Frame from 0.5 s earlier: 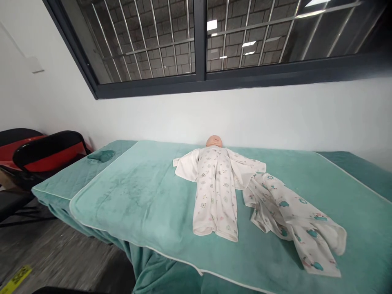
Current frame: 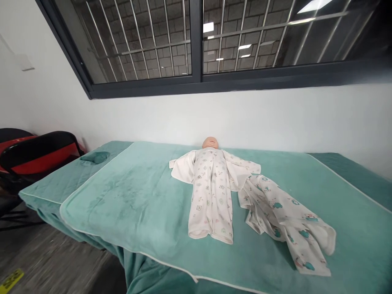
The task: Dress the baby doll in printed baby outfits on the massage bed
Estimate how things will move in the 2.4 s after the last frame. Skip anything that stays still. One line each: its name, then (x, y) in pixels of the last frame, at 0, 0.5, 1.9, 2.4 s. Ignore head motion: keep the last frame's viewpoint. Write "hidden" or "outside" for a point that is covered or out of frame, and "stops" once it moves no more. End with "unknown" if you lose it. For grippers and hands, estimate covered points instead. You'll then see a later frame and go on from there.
baby doll: (211, 165) (211, 165) (219, 156) (212, 161)
white baby romper with small pastel prints: (211, 190) (211, 190) (214, 180) (211, 181)

